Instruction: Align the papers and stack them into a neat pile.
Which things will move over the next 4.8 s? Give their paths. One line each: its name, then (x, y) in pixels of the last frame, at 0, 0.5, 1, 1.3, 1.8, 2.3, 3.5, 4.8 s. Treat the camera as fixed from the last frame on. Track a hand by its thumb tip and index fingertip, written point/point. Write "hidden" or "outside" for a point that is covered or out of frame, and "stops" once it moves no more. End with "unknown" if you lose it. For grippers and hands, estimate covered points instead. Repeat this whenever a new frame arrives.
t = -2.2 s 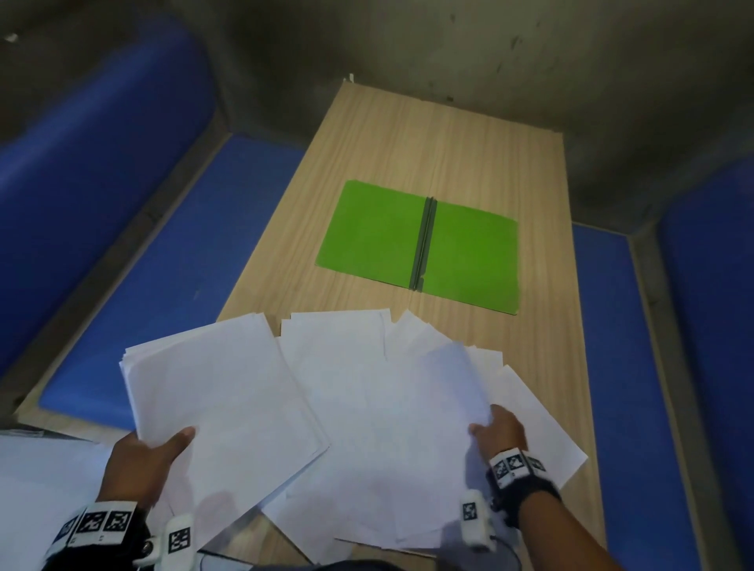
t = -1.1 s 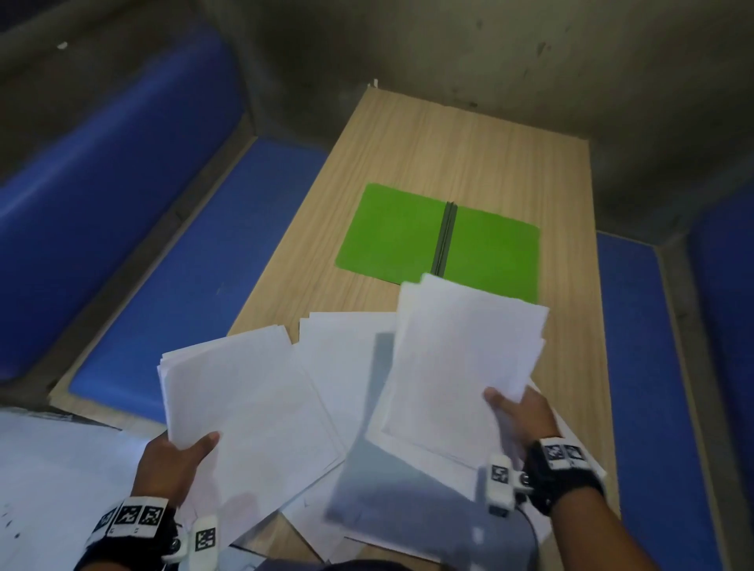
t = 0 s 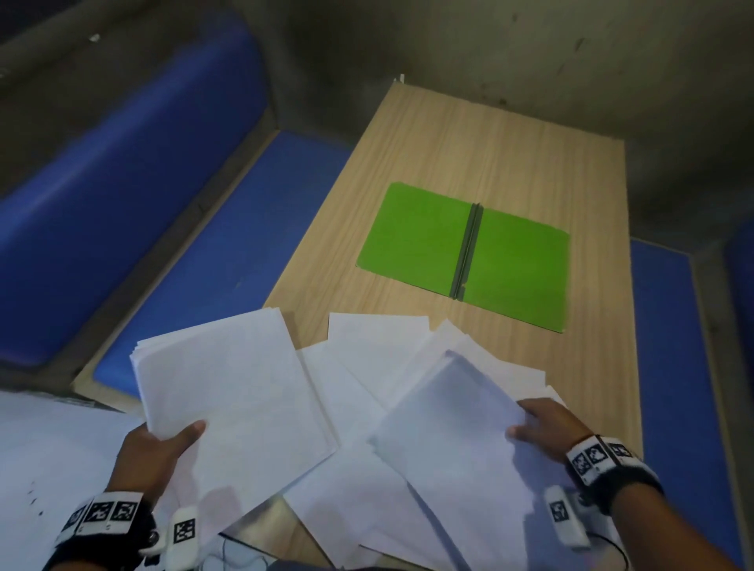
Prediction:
thick stack of white paper: (232, 412) (241, 419) (242, 425) (230, 420) (238, 417) (274, 405) (332, 399) (344, 400)
small bunch of white sheets: (477, 459) (432, 490) (493, 399) (372, 427) (364, 431) (522, 477) (547, 490) (467, 411)
left hand: (204, 424)/(187, 432) (210, 429)/(193, 441) (210, 436)/(192, 451) (215, 434)/(196, 449) (221, 427)/(201, 440) (247, 414)/(231, 418) (302, 399)/(285, 401) (321, 400)/(309, 397)
right hand: (507, 431)/(508, 423) (477, 472)/(477, 452) (542, 387)/(541, 368) (415, 400)/(420, 383) (402, 419)/(414, 397) (569, 523)/(583, 529) (596, 539)/(617, 528) (506, 432)/(513, 424)

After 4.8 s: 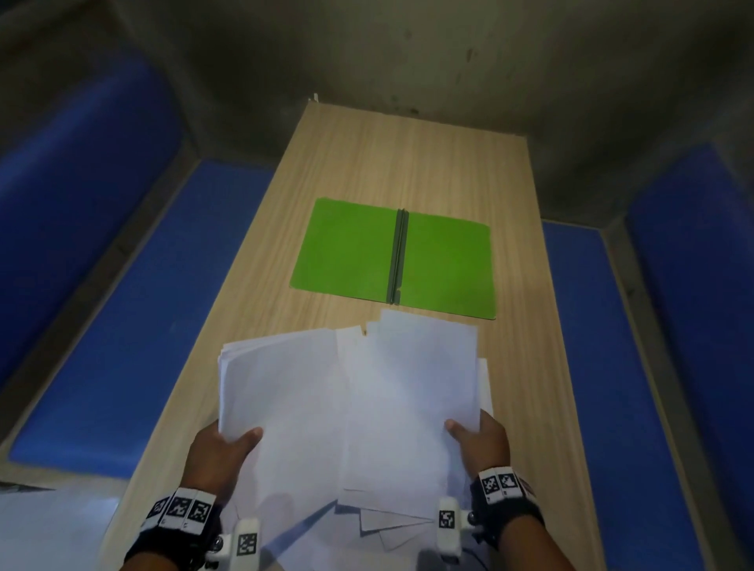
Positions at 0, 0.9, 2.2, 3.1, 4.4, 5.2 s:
thick stack of white paper: (286, 426) (276, 422) (387, 391) (397, 385) (404, 376) (404, 378)
small bunch of white sheets: (412, 412) (395, 410) hidden hidden hidden hidden
left hand: (260, 432)/(248, 431) (257, 430)/(245, 428) (353, 396)/(339, 369) (360, 377)/(345, 357) (360, 351)/(337, 329) (369, 396)/(356, 373)
right hand: (450, 425)/(456, 415) (438, 411)/(442, 396) (414, 407)/(436, 369) (435, 394)/(457, 368) (465, 369)/(475, 363) (432, 405)/(448, 381)

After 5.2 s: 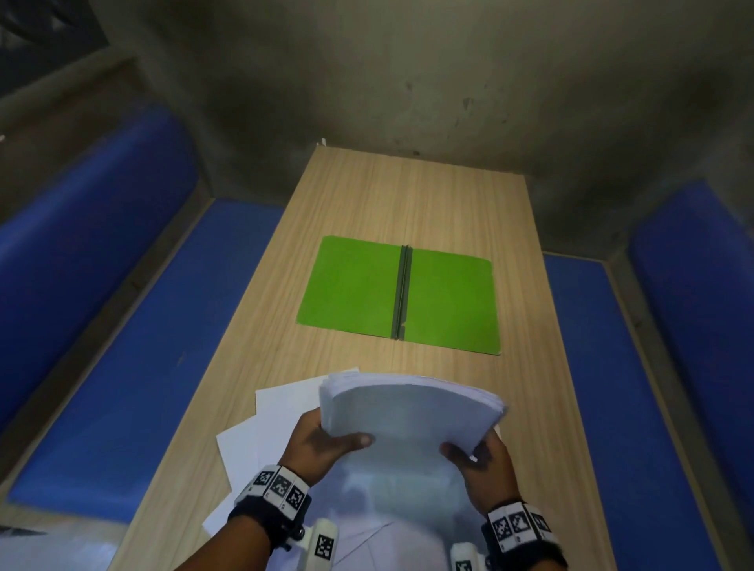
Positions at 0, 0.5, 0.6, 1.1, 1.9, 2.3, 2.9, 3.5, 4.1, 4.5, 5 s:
thick stack of white paper: (409, 418) (406, 415) (395, 402) (268, 460) (168, 510) (169, 519) (182, 545) (185, 544) (189, 543) (186, 544) (173, 545)
loose white paper sheets: (375, 512) (375, 512) (375, 512) (375, 512) (352, 461) (392, 499) (392, 516) (369, 526) (381, 524) (373, 546) (364, 531)
left hand: (373, 437)/(361, 413) (371, 429)/(358, 415) (363, 417)/(347, 406) (235, 470)/(229, 460) (131, 534)/(120, 534) (134, 537)/(122, 536) (144, 562)/(128, 569) (151, 558)/(133, 563) (152, 560)/(138, 562) (147, 559)/(134, 557) (134, 562)/(122, 561)
right hand: (437, 447)/(454, 421) (445, 434)/(453, 412) (448, 422)/(453, 394) (369, 437)/(387, 431) (400, 464)/(411, 448) (446, 502)/(489, 485) (461, 489)/(466, 478) (432, 502)/(436, 472) (447, 477)/(451, 467) (426, 489)/(428, 472) (415, 507)/(419, 489)

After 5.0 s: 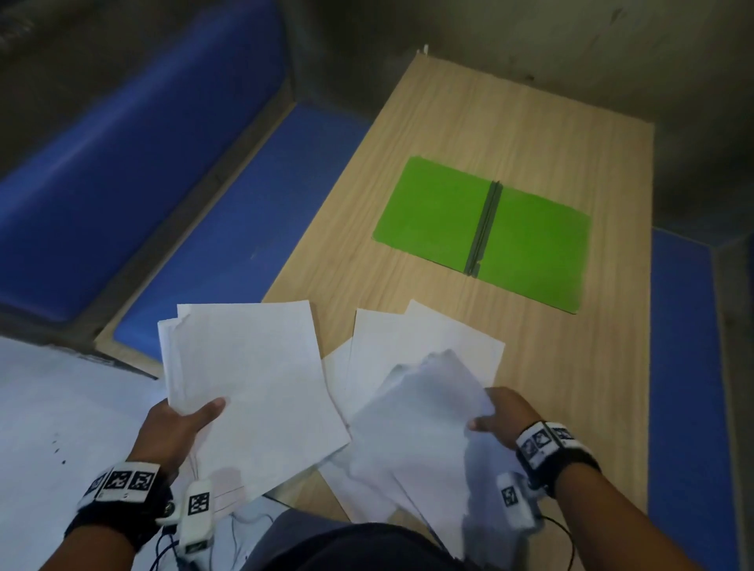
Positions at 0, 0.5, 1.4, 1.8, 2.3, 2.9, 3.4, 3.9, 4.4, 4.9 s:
thick stack of white paper: (253, 398) (254, 391) (251, 392) (239, 395) (189, 399) (190, 372) (411, 387) (494, 347) (483, 362) (478, 362)
loose white paper sheets: (424, 430) (429, 394) (387, 415) (393, 413) (370, 427) (405, 401) hidden hidden hidden hidden
left hand: (225, 400)/(214, 398) (225, 395)/(214, 394) (223, 398)/(211, 399) (208, 401)/(195, 401) (165, 405)/(148, 410) (167, 380)/(153, 382) (365, 377)/(366, 372) (443, 354)/(435, 323) (449, 359)/(436, 330) (445, 362)/(434, 346)
right hand: (466, 425)/(471, 413) (456, 384)/(499, 384) (418, 395)/(447, 376) (433, 377)/(434, 369) (404, 405)/(428, 377) (458, 383)/(450, 360) (452, 395)/(470, 363) (500, 377)/(527, 356) (506, 384)/(532, 366) (504, 384)/(518, 382)

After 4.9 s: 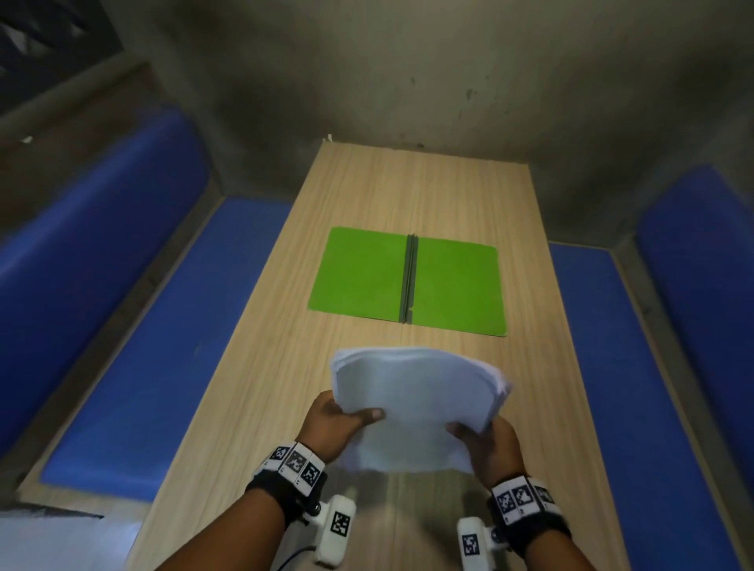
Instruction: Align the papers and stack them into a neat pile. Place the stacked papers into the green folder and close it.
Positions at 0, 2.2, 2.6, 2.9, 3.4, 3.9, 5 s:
thick stack of white paper: (415, 406) (409, 398) (419, 389) (409, 366) (395, 425) (382, 479) (437, 370)
left hand: (384, 414)/(372, 401) (358, 417)/(353, 402) (343, 394)/(329, 371) (372, 396)/(370, 382) (357, 420)/(343, 384) (357, 469)/(351, 446) (395, 343)/(398, 329)
right hand: (443, 422)/(456, 416) (447, 415)/(457, 421) (464, 421)/(484, 414) (434, 428)/(444, 429) (491, 407)/(467, 406) (425, 459)/(430, 442) (471, 394)/(476, 372)

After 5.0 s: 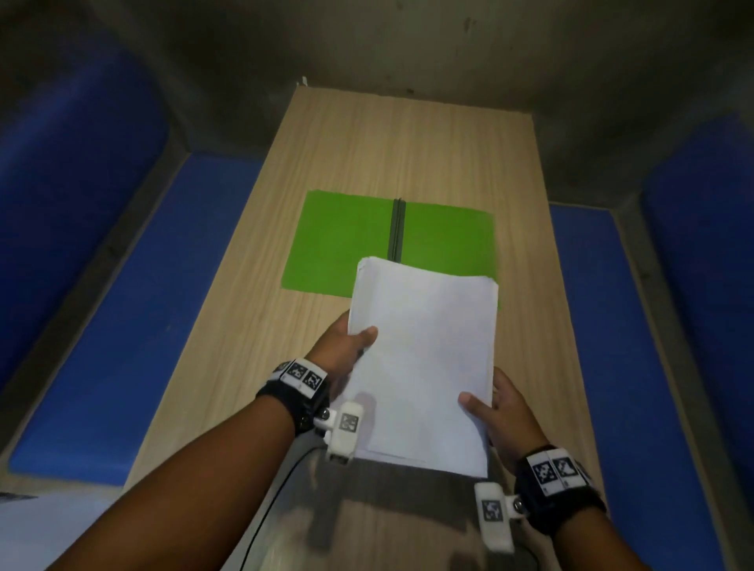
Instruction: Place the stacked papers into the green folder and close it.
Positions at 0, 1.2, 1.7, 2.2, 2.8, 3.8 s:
green folder: (396, 244) (363, 402) (343, 470) (346, 482) (416, 511) (512, 412)
thick stack of white paper: (422, 365) (432, 406) (423, 454) (424, 466) (477, 478) (559, 398)
left hand: (374, 335)/(379, 318) (311, 525)/(315, 475) (251, 478)/(194, 461) (231, 479)/(208, 476) (380, 538)/(379, 489) (453, 445)/(443, 420)
right hand: (460, 394)/(466, 368) (478, 425)/(496, 402) (465, 483)/(489, 458) (467, 498)/(493, 474) (515, 468)/(484, 483) (561, 460)/(560, 437)

